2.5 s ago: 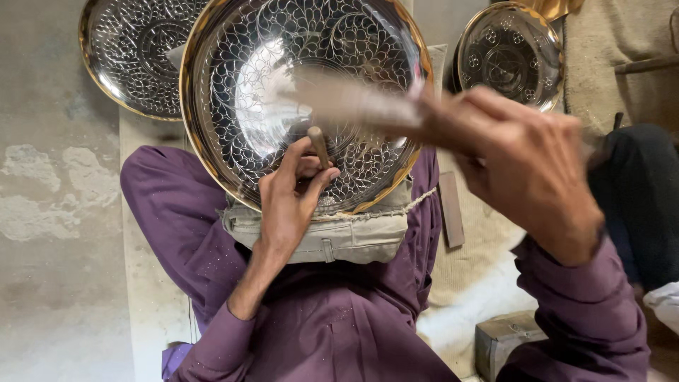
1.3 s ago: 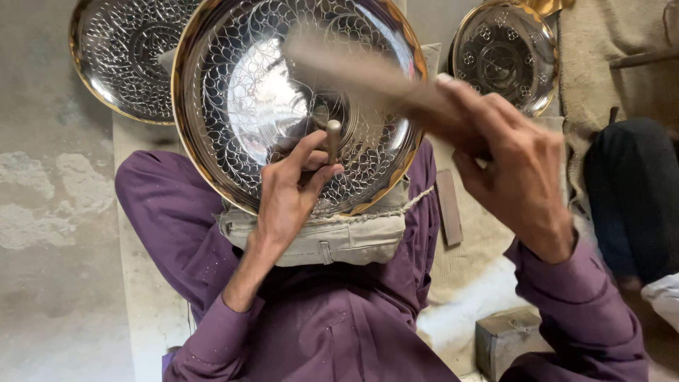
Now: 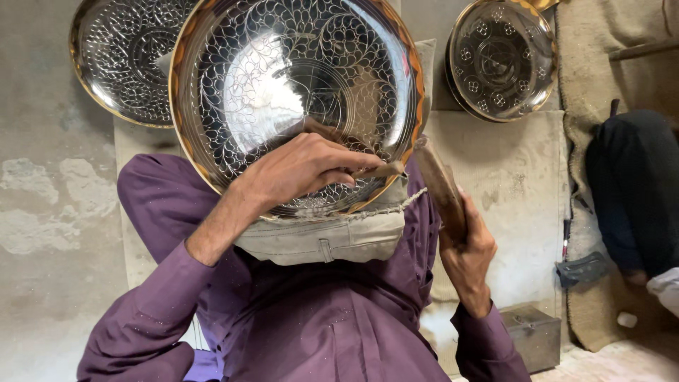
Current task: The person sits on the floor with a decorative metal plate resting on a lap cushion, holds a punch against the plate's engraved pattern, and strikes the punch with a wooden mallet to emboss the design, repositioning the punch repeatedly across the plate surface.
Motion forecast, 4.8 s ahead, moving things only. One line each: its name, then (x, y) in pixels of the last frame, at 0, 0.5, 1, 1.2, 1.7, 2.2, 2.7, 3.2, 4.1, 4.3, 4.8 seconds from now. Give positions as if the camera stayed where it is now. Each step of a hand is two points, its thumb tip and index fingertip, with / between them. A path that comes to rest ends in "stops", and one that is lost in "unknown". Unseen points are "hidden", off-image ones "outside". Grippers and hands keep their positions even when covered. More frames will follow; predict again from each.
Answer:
wooden mallet stick: (443, 196) (452, 216) (428, 192) (454, 185) (494, 151) (495, 114) (473, 156) (547, 161) (376, 71) (411, 75) (480, 109)
small engraving punch: (377, 171) (381, 187) (378, 178) (367, 158) (365, 154) (354, 147) (339, 143) (321, 136) (327, 131) (342, 131) (368, 148)
left hand: (354, 187)/(383, 166) (353, 187)/(382, 175) (351, 177)/(383, 164) (345, 177)/(369, 150) (346, 173)/(365, 139) (340, 167)/(349, 133) (335, 169)/(337, 138) (334, 156)/(321, 124) (334, 157)/(323, 121) (341, 155)/(341, 120) (349, 170)/(370, 137)
right hand: (448, 226)/(464, 189) (440, 226)/(458, 202) (440, 223)/(451, 198) (444, 210)/(468, 180) (461, 185)/(472, 160) (466, 175)/(468, 129) (459, 171)/(452, 126) (387, 215)/(395, 186) (442, 129)/(435, 70) (457, 147)/(464, 77) (457, 191)/(479, 150)

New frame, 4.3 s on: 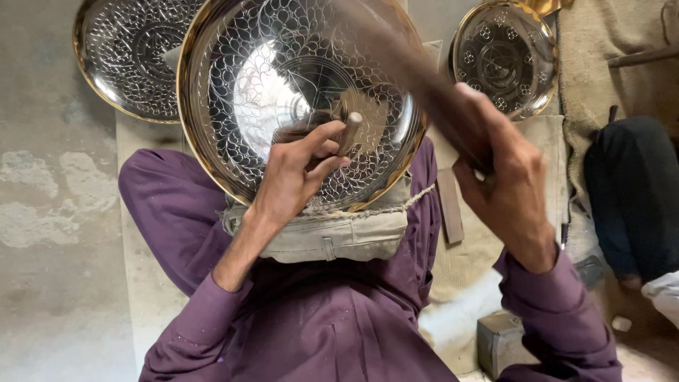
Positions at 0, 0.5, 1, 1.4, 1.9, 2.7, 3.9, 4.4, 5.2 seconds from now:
wooden mallet stick: (419, 85) (483, 118) (467, 170) (452, 180) (445, 197) (488, 111) (422, 92) (532, 166) (488, 147)
small engraving punch: (348, 135) (373, 153) (381, 163) (384, 177) (384, 178) (364, 150) (343, 139) (313, 128) (372, 162)
left hand: (346, 159)/(347, 124) (354, 174)/(375, 142) (357, 179)/(387, 158) (354, 185)/(387, 168) (352, 171)/(386, 167) (345, 168)/(361, 134) (332, 164)/(339, 133) (314, 151)/(311, 110) (344, 172)/(372, 150)
right hand: (461, 155)/(471, 89) (458, 197)/(481, 158) (438, 227)/(474, 195) (428, 225)/(445, 216) (431, 227)/(445, 214) (439, 195)/(460, 166) (437, 160)/(449, 131) (390, 210)/(410, 187) (431, 195)/(443, 197)

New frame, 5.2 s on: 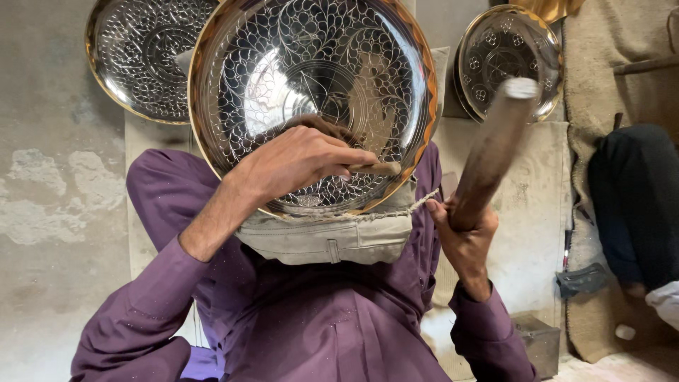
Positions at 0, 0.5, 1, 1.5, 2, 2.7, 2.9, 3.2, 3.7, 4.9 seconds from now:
wooden mallet stick: (490, 157) (459, 152) (412, 90) (375, 107) (318, 74) (362, 89) (378, 107) (443, 91) (436, 135) (422, 171)
small engraving punch: (375, 169) (368, 153) (336, 135) (319, 136) (296, 141) (334, 138) (343, 139) (355, 145) (357, 137) (373, 163)
left hand: (347, 177)/(375, 157) (345, 170)/(363, 145) (327, 155)/(333, 128) (319, 157)/(315, 128) (316, 157)/(297, 134) (331, 162)/(331, 129) (331, 160)/(339, 128) (341, 169)/(353, 135) (346, 160)/(359, 128) (336, 158)/(377, 150)
right hand: (432, 203)/(444, 205) (437, 191)/(454, 180) (431, 162)/(460, 126) (444, 152)/(431, 103) (414, 128)/(398, 60) (442, 137)/(436, 98) (448, 158)/(447, 122) (456, 169)/(468, 132) (454, 198)/(470, 167) (432, 214)/(441, 197)

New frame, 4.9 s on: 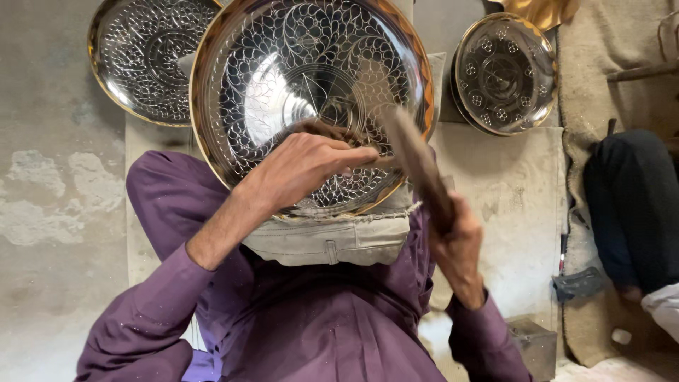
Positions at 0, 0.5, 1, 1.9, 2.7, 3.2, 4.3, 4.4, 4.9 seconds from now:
wooden mallet stick: (421, 172) (388, 128) (371, 116) (337, 75) (389, 114) (405, 118) (472, 150) (556, 175) (479, 95)
small engraving punch: (373, 162) (341, 142) (333, 138) (313, 134) (349, 139) (357, 145) (331, 128) (318, 125) (356, 136)
left hand: (337, 158)/(378, 150) (328, 160)/(335, 132) (323, 155)/(325, 130) (326, 154)/(315, 123) (342, 161)/(346, 126) (343, 164)/(353, 128) (323, 151)/(333, 122) (323, 151)/(319, 118) (338, 160)/(354, 127)
right hand: (432, 215)/(441, 198) (442, 174)/(433, 139) (432, 164)/(415, 116) (421, 121)/(406, 61) (458, 149)/(445, 108) (469, 157)/(465, 123) (445, 205)/(459, 191) (435, 218)/(459, 202) (450, 182)/(468, 157)

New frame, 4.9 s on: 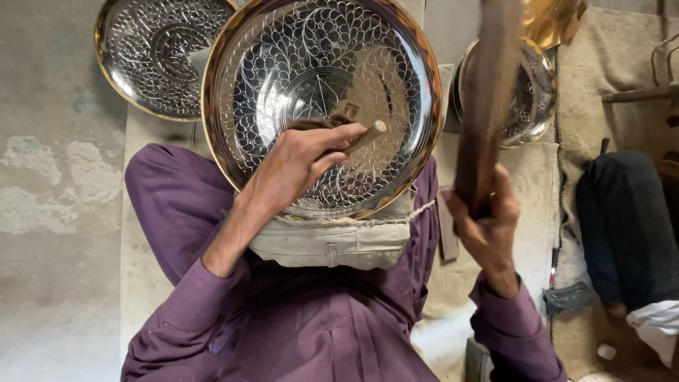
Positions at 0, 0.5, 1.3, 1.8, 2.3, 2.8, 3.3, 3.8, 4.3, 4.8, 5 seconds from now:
wooden mallet stick: (486, 106) (434, 122) (342, 90) (316, 118) (387, 109) (389, 108) (428, 108) (420, 78) (354, 80) (363, 65) (384, 88)
small engraving punch: (364, 139) (362, 136) (298, 140) (294, 153) (295, 150) (304, 144) (318, 141) (302, 126) (307, 130) (321, 125) (336, 124)
left hand: (344, 162)/(362, 130) (345, 158)/(361, 125) (319, 156)/(304, 139) (319, 159)/(304, 152) (321, 155)/(305, 150) (323, 152)/(309, 138) (332, 153)/(318, 126) (318, 149)/(296, 114) (325, 152)/(304, 118) (331, 151)/(319, 114) (332, 153)/(331, 116)
right hand: (453, 190)/(472, 166) (481, 164)/(481, 118) (421, 104)/(388, 49) (392, 112)/(328, 79) (418, 99)/(373, 77) (418, 105)/(373, 71) (442, 105)/(407, 81) (474, 124)/(469, 58) (433, 91)/(403, 43) (439, 96)/(419, 43) (448, 107)/(436, 71)

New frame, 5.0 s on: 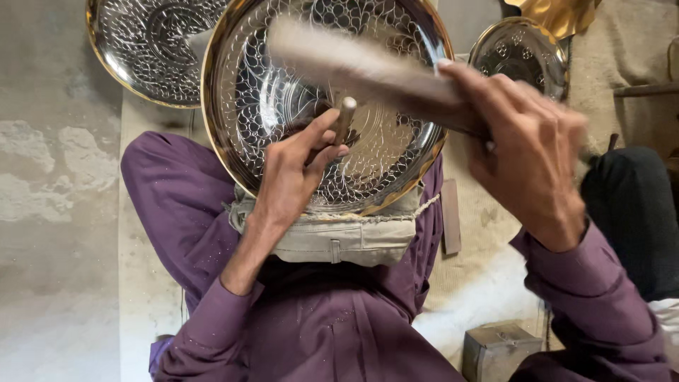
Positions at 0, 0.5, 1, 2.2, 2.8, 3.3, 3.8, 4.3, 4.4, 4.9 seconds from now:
wooden mallet stick: (398, 85) (489, 122) (516, 182) (494, 183) (420, 116) (405, 103) (392, 100) (388, 68) (380, 59) (392, 89)
small engraving punch: (344, 120) (369, 137) (381, 159) (385, 159) (363, 133) (357, 128) (347, 126) (325, 116) (325, 116) (334, 119)
left hand: (338, 150)/(338, 111) (348, 161)/(369, 129) (348, 173)/(384, 147) (338, 153)/(386, 144) (341, 154)/(358, 118) (341, 147)/(352, 112) (337, 149)/(335, 122) (331, 143)/(321, 102) (331, 143)/(320, 100) (337, 143)/(334, 101)
right hand: (465, 107)/(456, 68) (465, 149)/(490, 113) (455, 198)/(462, 187) (439, 212)/(455, 194) (471, 161)/(471, 126) (460, 141)/(461, 110) (457, 151)/(448, 108) (455, 133)/(451, 67) (456, 117)/(453, 50) (453, 110)/(439, 68)

